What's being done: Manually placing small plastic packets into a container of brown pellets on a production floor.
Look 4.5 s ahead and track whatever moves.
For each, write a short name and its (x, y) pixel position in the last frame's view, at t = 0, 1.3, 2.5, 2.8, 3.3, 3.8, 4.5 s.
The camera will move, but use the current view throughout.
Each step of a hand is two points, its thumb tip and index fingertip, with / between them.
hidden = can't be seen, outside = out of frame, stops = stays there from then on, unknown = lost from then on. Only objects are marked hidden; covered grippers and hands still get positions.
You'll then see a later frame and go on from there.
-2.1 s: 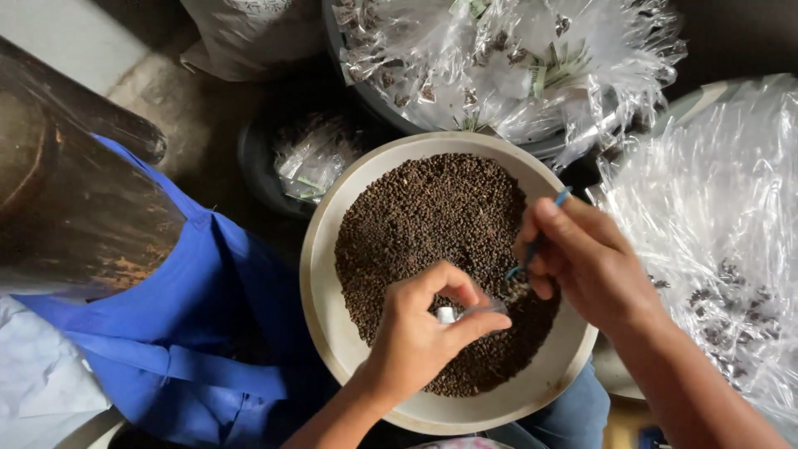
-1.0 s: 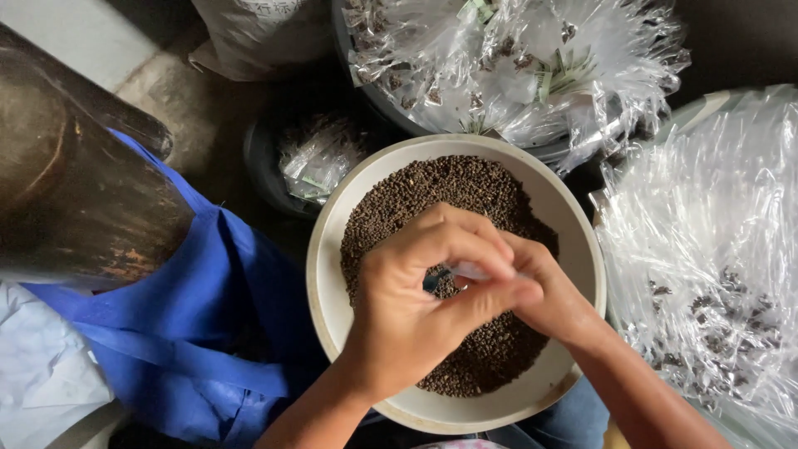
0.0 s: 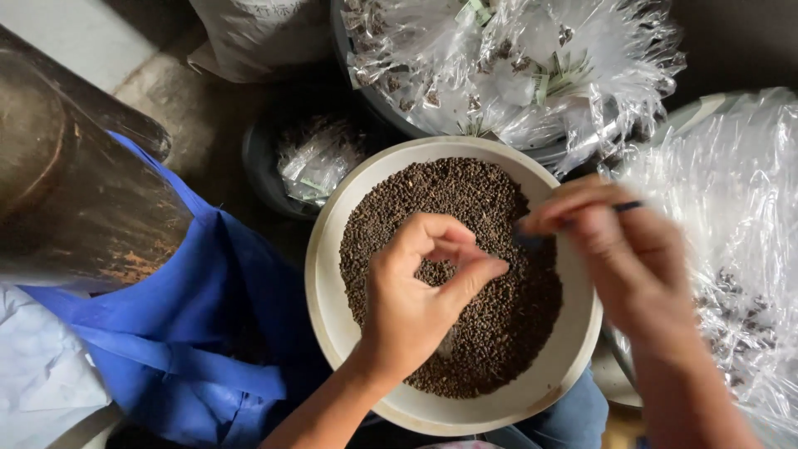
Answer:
small blue plastic spoon: (574, 222) (515, 240) hidden hidden hidden hidden (445, 271)
left hand: (497, 268)/(470, 244) (494, 238)/(505, 239) (449, 180)/(451, 161) (451, 195)/(451, 181) (443, 208)/(439, 191) (436, 216)/(433, 199) (322, 205)/(340, 193)
right hand: (584, 216)/(549, 221) (506, 234)/(515, 227) (763, 285)/(766, 288) (664, 199)/(702, 200) (713, 255)/(717, 255) (658, 242)/(677, 241) outside

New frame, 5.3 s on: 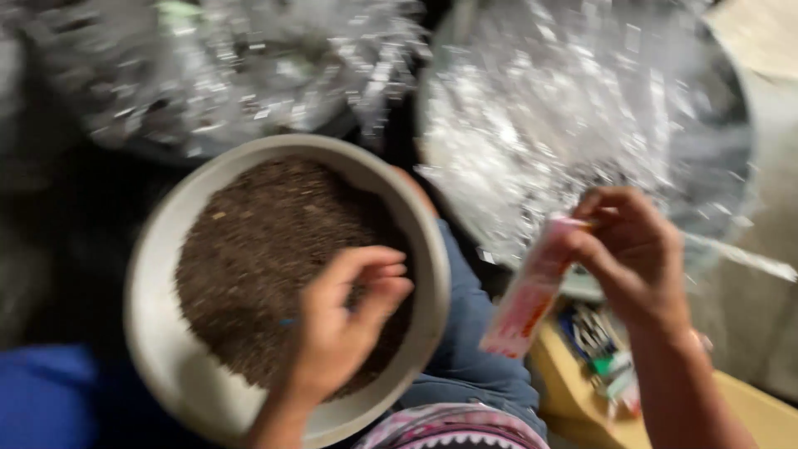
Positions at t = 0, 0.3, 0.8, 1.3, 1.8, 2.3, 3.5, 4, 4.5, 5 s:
clear wrapper with orange print: (530, 289) (357, 281) (310, 260) (406, 132) (339, 255) (250, 337) (295, 329) (286, 329) (165, 448) hidden
folded stack of empty whitish plastic packets: (530, 289) (360, 279) (299, 342) (252, 285) (258, 316) (186, 376) stops
single empty clear plastic sleeve: hidden hidden hidden (265, 249) hidden hidden (229, 279) stops
left hand: (403, 289)/(398, 264) (355, 257)/(392, 258) (318, 283)/(350, 253) (261, 302)/(259, 305) (315, 310)/(263, 289) (221, 280)/(249, 290) (302, 324)/(288, 334) (300, 322)/(278, 310) outside outside
right hand: (571, 245)/(583, 210) (388, 216)/(392, 195) (348, 166)/(343, 169) (487, 88)/(469, 43) (425, 191)/(433, 186) (320, 356)/(306, 349) (331, 332)/(322, 304) (331, 321)/(311, 307) (318, 359)/(300, 355) (381, 281)/(366, 265)

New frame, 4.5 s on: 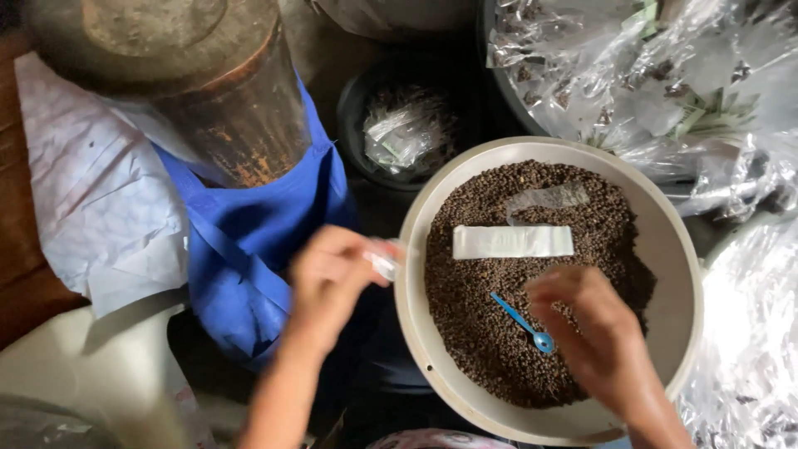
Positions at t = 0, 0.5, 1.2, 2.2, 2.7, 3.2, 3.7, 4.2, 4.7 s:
folded stack of empty whitish plastic packets: (512, 242) (512, 242) (534, 242) (615, 256) stops
left hand: (369, 259)/(367, 255) (293, 268)/(290, 268) (513, 239)/(526, 229) (628, 270)/(619, 230) (617, 262)/(612, 225) (616, 265)/(610, 229) (619, 266)/(610, 229) (607, 266)/(604, 234) (611, 270)/(608, 234)
right hand: (538, 314)/(540, 300) (615, 305)/(611, 281) (554, 270)/(565, 243) (586, 278)/(600, 229) (608, 267)/(607, 231) (587, 273)/(601, 227) (577, 274)/(601, 223) (577, 276)/(599, 226) (590, 279)/(605, 227)

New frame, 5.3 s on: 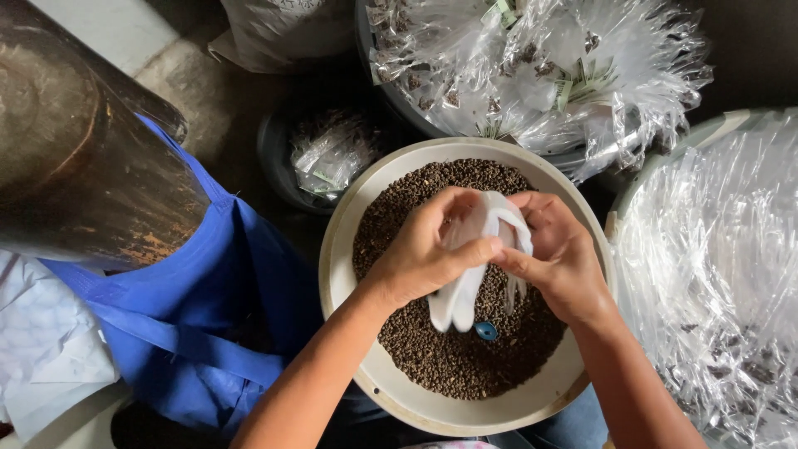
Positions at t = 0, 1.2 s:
folded stack of empty whitish plastic packets: (476, 247) (465, 222)
left hand: (505, 249)/(494, 211) (450, 211)/(448, 180)
right hand: (486, 256)/(505, 201) (546, 234)/(548, 208)

